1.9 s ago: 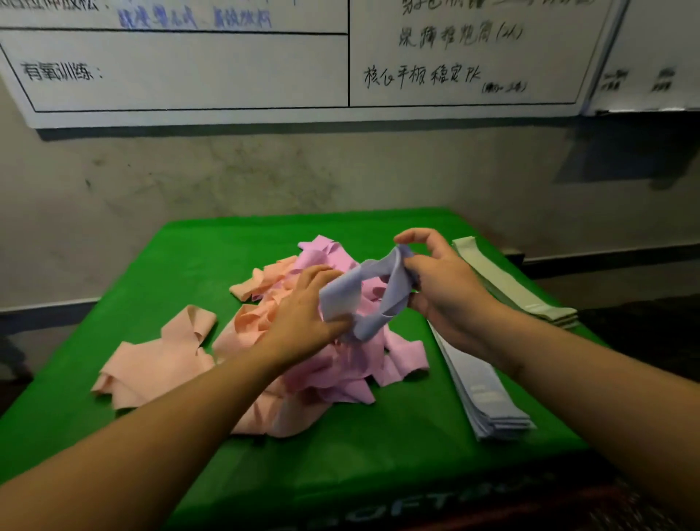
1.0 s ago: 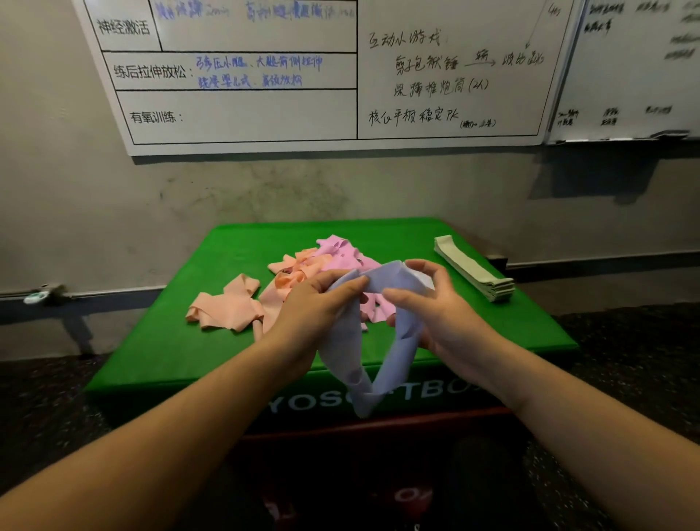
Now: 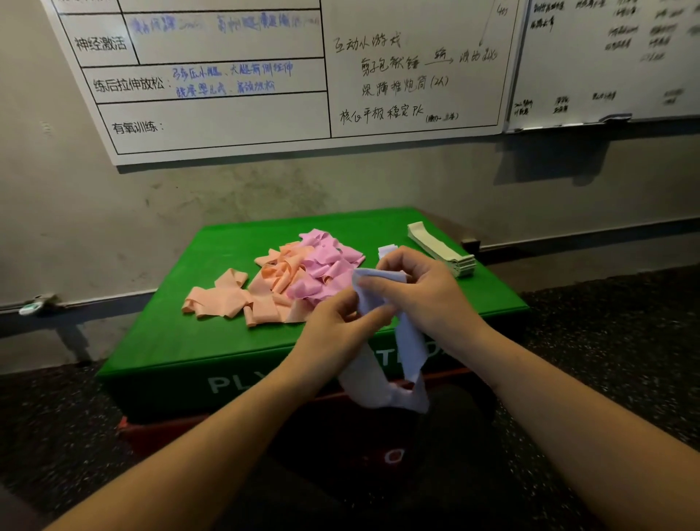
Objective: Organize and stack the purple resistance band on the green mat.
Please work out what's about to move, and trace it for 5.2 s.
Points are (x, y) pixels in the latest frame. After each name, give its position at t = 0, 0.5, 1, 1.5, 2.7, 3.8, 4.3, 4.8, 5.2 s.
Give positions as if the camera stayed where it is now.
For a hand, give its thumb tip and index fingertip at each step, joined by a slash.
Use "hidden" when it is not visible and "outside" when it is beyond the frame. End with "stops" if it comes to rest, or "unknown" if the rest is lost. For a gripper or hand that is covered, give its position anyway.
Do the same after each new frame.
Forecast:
purple resistance band: (394, 339) (372, 332) (369, 339) (365, 355) (353, 342) (345, 344) (354, 342) (354, 335) (346, 340)
left hand: (392, 306)/(394, 295) (363, 285)/(373, 300) (350, 305)/(356, 316) (361, 314)/(362, 315) (328, 309)/(345, 315) (298, 304)/(314, 307) (297, 300)/(304, 290) (296, 301)/(305, 291) (293, 294)/(301, 294)
right hand: (360, 279)/(380, 280) (380, 316)/(376, 325) (398, 323)/(385, 343) (371, 354)/(386, 359) (361, 369)/(395, 343) (374, 374)/(381, 351) (396, 372)/(414, 345) (434, 358)/(428, 345) (422, 357)/(405, 354)

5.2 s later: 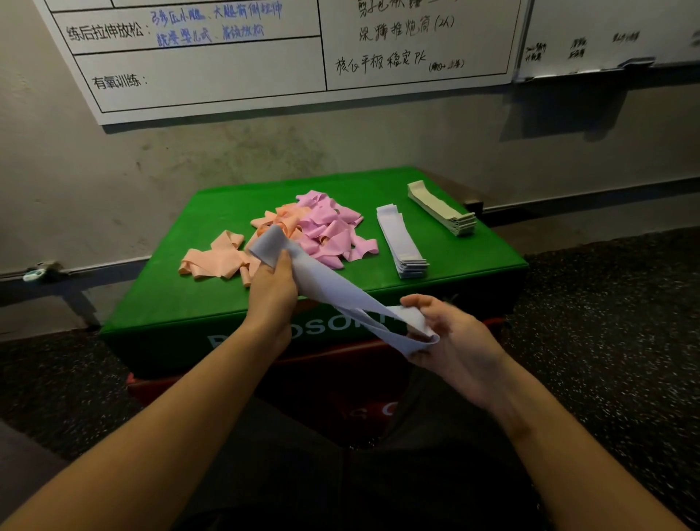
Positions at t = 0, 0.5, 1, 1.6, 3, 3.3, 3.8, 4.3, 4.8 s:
purple resistance band: (339, 293) (354, 280) (349, 291) (345, 299) (384, 234) (397, 224) (400, 237) (402, 245) (399, 249)
left hand: (285, 249)/(293, 250) (286, 243)/(296, 244) (288, 262)/(295, 269) (285, 269)/(279, 263) (363, 192)/(365, 196) (374, 190)/(371, 189) (392, 205)/(387, 203) (395, 213)/(391, 205) (391, 220)/(395, 211)
right hand: (415, 309)/(397, 306) (426, 300)/(415, 298) (425, 306)/(414, 299) (414, 316)/(402, 287) (421, 256)/(411, 242) (425, 244)/(420, 241) (414, 257)/(410, 257) (414, 247)/(418, 240) (404, 259)/(415, 261)

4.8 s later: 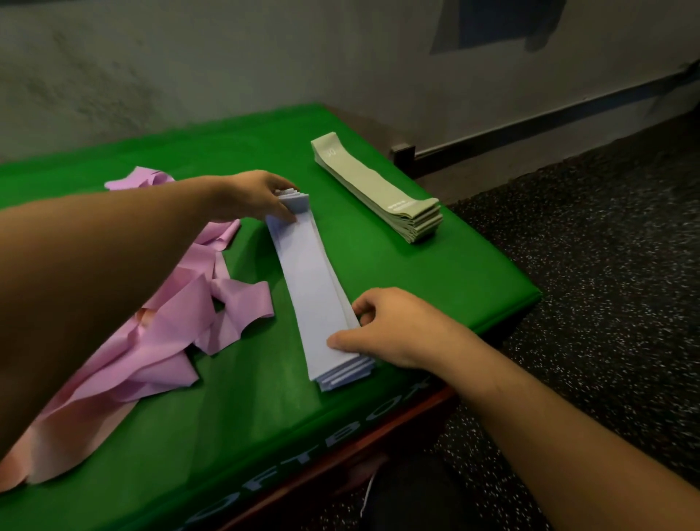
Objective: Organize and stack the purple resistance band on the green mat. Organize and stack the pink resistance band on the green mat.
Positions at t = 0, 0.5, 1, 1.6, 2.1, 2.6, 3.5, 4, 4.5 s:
purple resistance band: (314, 287) (300, 275) (247, 310) (263, 379) (267, 378) (275, 306) (333, 211) (331, 203) (318, 210)
stack of purple resistance bands: (317, 290) (301, 283) (237, 325) (254, 386) (259, 384) (271, 316) (333, 211) (331, 205) (319, 214)
left hand: (292, 221)/(296, 199) (255, 205)/(276, 157) (121, 327)/(87, 284) (151, 434)/(158, 352) (144, 423)/(152, 379) (129, 260)/(103, 217) (295, 161)/(297, 147) (274, 155)/(274, 147) (209, 296)/(213, 267)
right hand: (326, 339)/(348, 324) (323, 345)/(353, 332) (370, 315)/(350, 289) (362, 344)/(340, 293) (386, 335)/(348, 296) (390, 339)/(391, 293) (362, 237)/(354, 230) (364, 239)/(363, 214) (274, 319)/(260, 305)

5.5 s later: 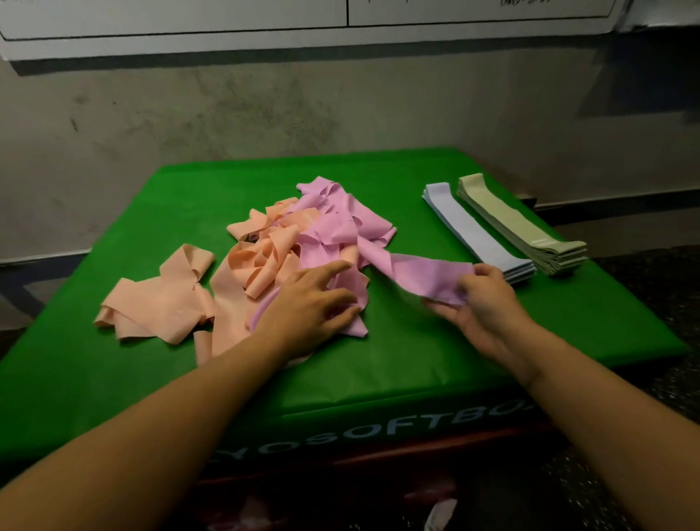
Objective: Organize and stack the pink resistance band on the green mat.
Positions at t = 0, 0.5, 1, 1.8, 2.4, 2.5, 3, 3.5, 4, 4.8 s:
pink resistance band: (421, 274) (399, 316) (429, 331) (418, 515) outside outside outside outside outside hidden
left hand: (358, 310)/(358, 301) (358, 306)/(358, 301) (390, 293)/(398, 276) (436, 428)/(429, 422) outside outside unknown
right hand: (452, 287)/(455, 269) (418, 325)/(438, 330) (407, 288)/(422, 298) (496, 394)/(480, 409) outside outside outside outside outside unknown

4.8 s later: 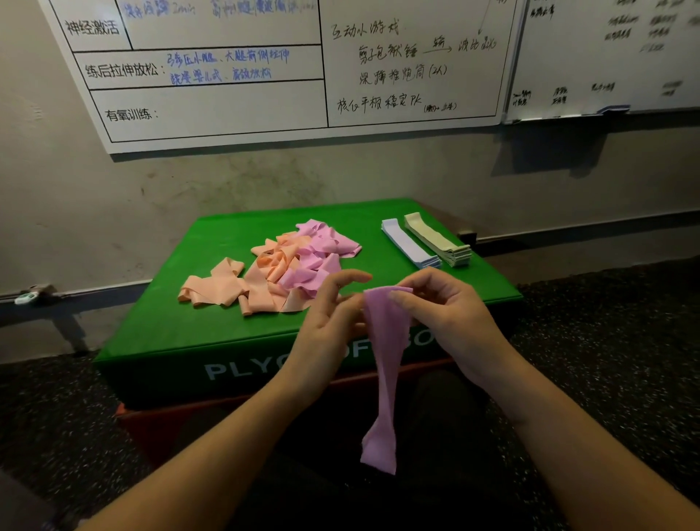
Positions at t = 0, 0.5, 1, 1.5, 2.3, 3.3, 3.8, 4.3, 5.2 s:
pink resistance band: (385, 372) (389, 336) (341, 321) (339, 327) (354, 313) (384, 269) (383, 283) (390, 291) (390, 291)
left hand: (365, 295)/(374, 280) (377, 294)/(387, 284) (309, 278)/(316, 269) (284, 296)/(286, 287) (306, 282)/(308, 273) (367, 251)/(373, 238) (361, 247)/(369, 240) (359, 243)/(363, 244) (332, 262)/(325, 257)
right hand: (390, 299)/(394, 297) (385, 296)/(394, 273) (390, 352)/(391, 349) (408, 352)/(411, 347) (391, 357)/(399, 345) (399, 295)/(394, 293) (394, 306)/(394, 304) (395, 280)/(389, 277) (344, 238)/(344, 239)

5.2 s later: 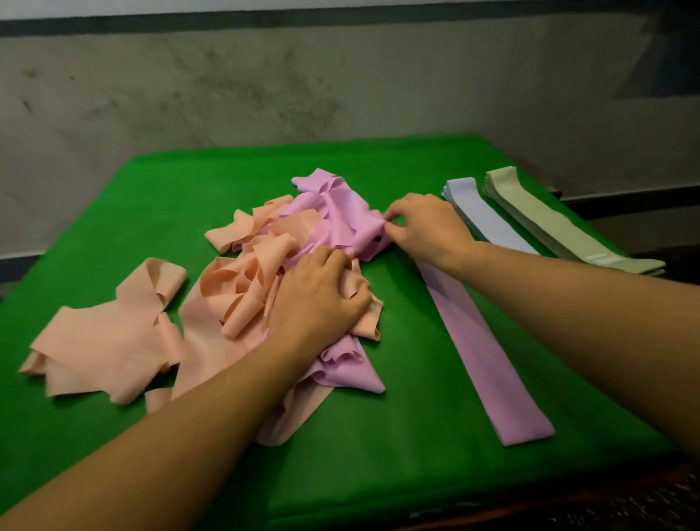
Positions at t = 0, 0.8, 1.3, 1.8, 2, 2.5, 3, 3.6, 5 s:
pink resistance band: (359, 224) (365, 245) (370, 280) (383, 420) (371, 513) hidden hidden hidden hidden
left hand: (363, 280)/(349, 266) (341, 261)/(343, 240) (323, 272)/(319, 275) (270, 239)/(291, 259) (297, 286)/(337, 285) (302, 515)/(347, 425) unknown
right hand: (387, 223)/(384, 221) (375, 219)/(363, 206) (392, 227)/(354, 226) (413, 374)/(408, 362) (440, 504)/(436, 486) unknown

